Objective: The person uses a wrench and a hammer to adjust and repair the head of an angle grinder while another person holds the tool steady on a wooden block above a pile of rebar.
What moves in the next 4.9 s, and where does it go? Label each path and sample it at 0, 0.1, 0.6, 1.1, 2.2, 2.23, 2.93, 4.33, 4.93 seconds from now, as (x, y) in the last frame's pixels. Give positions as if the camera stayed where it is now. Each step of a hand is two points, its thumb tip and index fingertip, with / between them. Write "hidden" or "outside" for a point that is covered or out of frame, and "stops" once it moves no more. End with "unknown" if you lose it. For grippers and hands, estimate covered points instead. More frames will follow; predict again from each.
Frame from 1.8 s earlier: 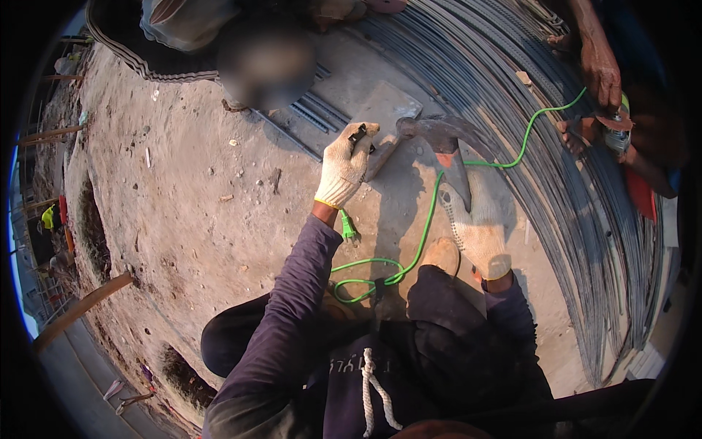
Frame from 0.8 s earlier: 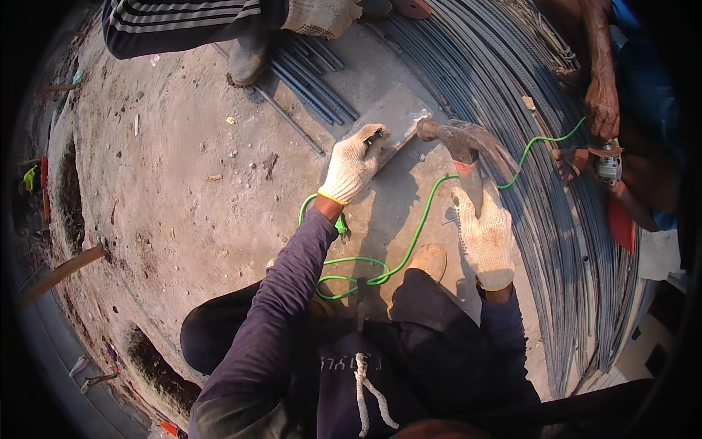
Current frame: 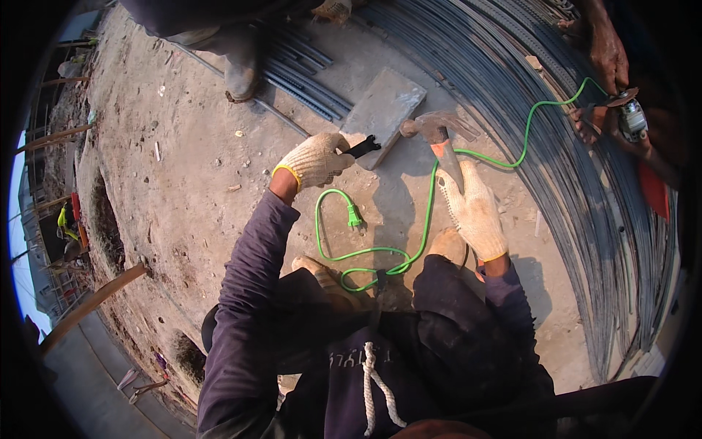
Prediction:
claw hammer with orange handle: (450, 167) (442, 164) (420, 162) (492, 252) hidden hidden (495, 243) stops
flat black grinder wrench: (358, 149) (356, 148) (362, 145) (388, 146) (553, 184) (554, 183) (592, 189) (447, 215) (418, 234)
green and silver corded angle grinder: (630, 117) (630, 117) (630, 117) (630, 117) (630, 117) (630, 117) (607, 103) (394, 167) (390, 170)
left hand: (351, 162)/(344, 155) (346, 155)/(339, 150) (351, 146)/(342, 146) (376, 147)/(386, 149) (492, 174)/(482, 169) (494, 171)/(484, 165) (566, 103)/(553, 107) (374, 132)/(351, 117) (388, 140)/(338, 128)
right hand: (446, 191)/(440, 171) (441, 190)/(434, 170) (417, 176)/(423, 154) (486, 249)/(484, 252) (562, 176)/(544, 170) (562, 176)/(545, 171) (590, 181)/(576, 170) (442, 205)/(423, 199) (422, 219)/(406, 208)

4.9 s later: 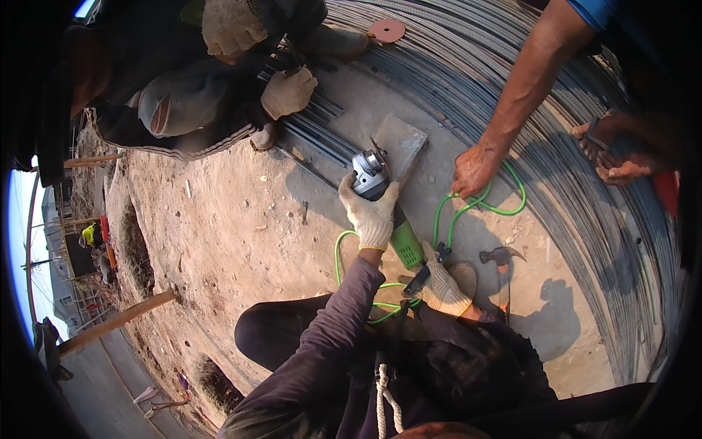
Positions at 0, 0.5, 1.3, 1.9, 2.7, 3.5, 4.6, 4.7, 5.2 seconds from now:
flat black grinder wrench: (429, 270) (442, 271) (421, 237) (437, 222) (397, 195) (396, 192) hidden hidden (387, 184)
green and silver corded angle grinder: (393, 217) (401, 229) (388, 232) (388, 244) (411, 222) (407, 218) (407, 218) (406, 219) (397, 219)
left hand: (394, 186)/(349, 177) (403, 208)/(359, 201) (398, 205)/(359, 202) (402, 208)/(364, 206) (394, 218)/(357, 212) (393, 221)/(353, 216) (399, 217)/(357, 212) stops
right hand: (432, 256)/(418, 246) (440, 259)/(431, 251) (404, 254)/(419, 225) (442, 219)/(434, 218) (406, 199)/(402, 189) (407, 198)/(404, 190) (384, 190)/(391, 188) (380, 190)/(385, 186) (393, 196)/(394, 199)

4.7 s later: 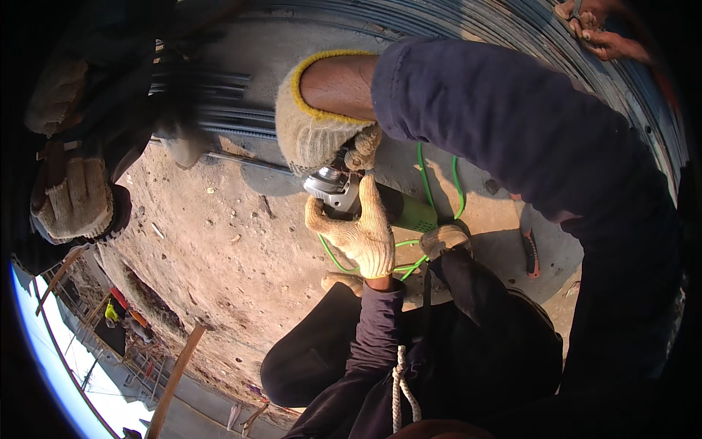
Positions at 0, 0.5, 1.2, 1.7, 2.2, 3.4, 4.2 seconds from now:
flat black grinder wrench: hidden (337, 152) (348, 165) (340, 158) (340, 162) (374, 166) (373, 162)
green and silver corded angle grinder: (382, 203) (378, 200) (372, 200) (371, 197) stops
left hand: (370, 180)/(316, 195) (368, 183)/(317, 191) (377, 197)/(321, 192) (385, 193)/(324, 192) (389, 186)/(330, 189) (388, 183)/(325, 188) (390, 186)/(331, 185)
right hand: (333, 157)/(339, 146) (352, 167)/(356, 167) (341, 207)/(372, 203) (343, 187)/(354, 191) (345, 199)/(366, 202) (387, 196)/(384, 180) (392, 209)/(373, 172)

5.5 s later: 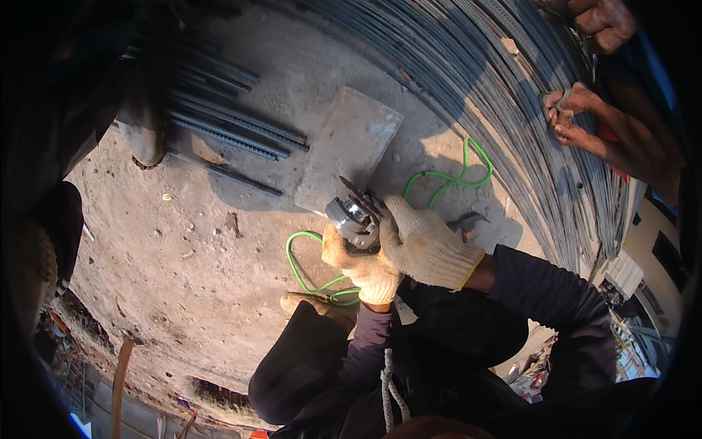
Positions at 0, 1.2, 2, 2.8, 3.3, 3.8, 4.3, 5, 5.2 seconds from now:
flat black grinder wrench: (380, 207) (378, 208) (382, 213) (430, 190) (440, 196) (414, 167) (451, 157) (477, 144) (486, 151)
green and silver corded angle grinder: (371, 235) (368, 238) (367, 239) (374, 237) (367, 232) (355, 221) (351, 216) (371, 168) (372, 159)
left hand: (388, 223)/(337, 220) (384, 227)/(332, 224) (387, 228)/(334, 223) (371, 219)/(319, 224) (369, 212)/(309, 219) (384, 222)/(347, 210) (378, 215)/(355, 204) (403, 162)/(388, 157) (400, 155)/(374, 147)
right hand: (390, 233)/(388, 212) (408, 252)/(408, 239) (383, 239)/(394, 229) (432, 184)/(420, 198) (445, 189)/(427, 188) (413, 190)/(410, 185) (451, 184)/(441, 177) (468, 166)/(461, 164) (476, 173)/(471, 171)

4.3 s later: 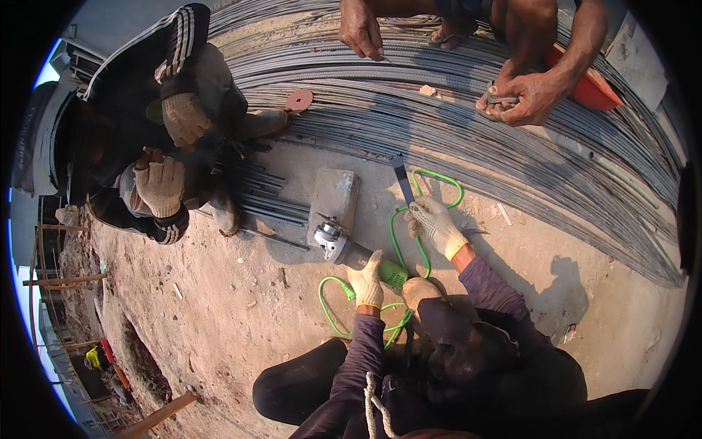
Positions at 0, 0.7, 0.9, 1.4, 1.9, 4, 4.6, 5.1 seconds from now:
flat black grinder wrench: (406, 187) (438, 173) (448, 175) (430, 222) (368, 205) (333, 246) (373, 244) (363, 244)
green and silver corded angle grinder: (358, 257) (351, 212) (360, 212) (372, 202) (321, 210) (323, 197) stops
left hand: (377, 253)/(362, 250) (369, 201)/(363, 204) (376, 202)/(362, 205) (386, 201)/(371, 214) (330, 208)/(346, 190) (310, 235)/(317, 222) (355, 235)/(360, 223) (351, 242)/(352, 226)
right hand: (413, 206)/(410, 206) (439, 193)/(436, 196) (449, 195)/(448, 198) (452, 230)/(451, 232) (390, 228)/(400, 224) (375, 297)/(377, 276) (378, 316)/(377, 293) (382, 279)/(394, 276)

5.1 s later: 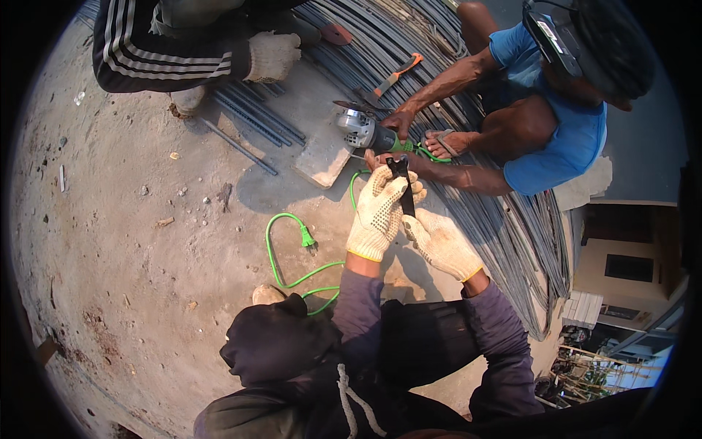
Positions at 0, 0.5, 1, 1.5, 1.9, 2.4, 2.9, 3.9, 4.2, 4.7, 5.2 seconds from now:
flat black grinder wrench: (404, 189) (397, 198) (404, 208) (394, 200) (390, 203) (392, 203) (389, 199) (370, 208) (376, 212) (374, 207) (383, 201)
left hand: (401, 182)/(400, 169) (384, 189)/(383, 175) (382, 201)/(391, 182) (384, 192)/(380, 171) (380, 193)/(385, 174) (363, 184)/(393, 175) (358, 180)/(391, 177) (338, 181)/(363, 176) (342, 181)/(369, 177) (335, 183)/(360, 173) (348, 177)/(359, 170)
right hand: (408, 227)/(413, 227) (411, 219)/(415, 220) (416, 229)/(421, 224) (405, 231)/(416, 227) (420, 208)/(415, 187) (396, 240)/(395, 202) (395, 250)/(391, 208) (397, 242)/(407, 233) (397, 245)/(409, 236) (398, 238)/(406, 231) (399, 226)/(408, 221)

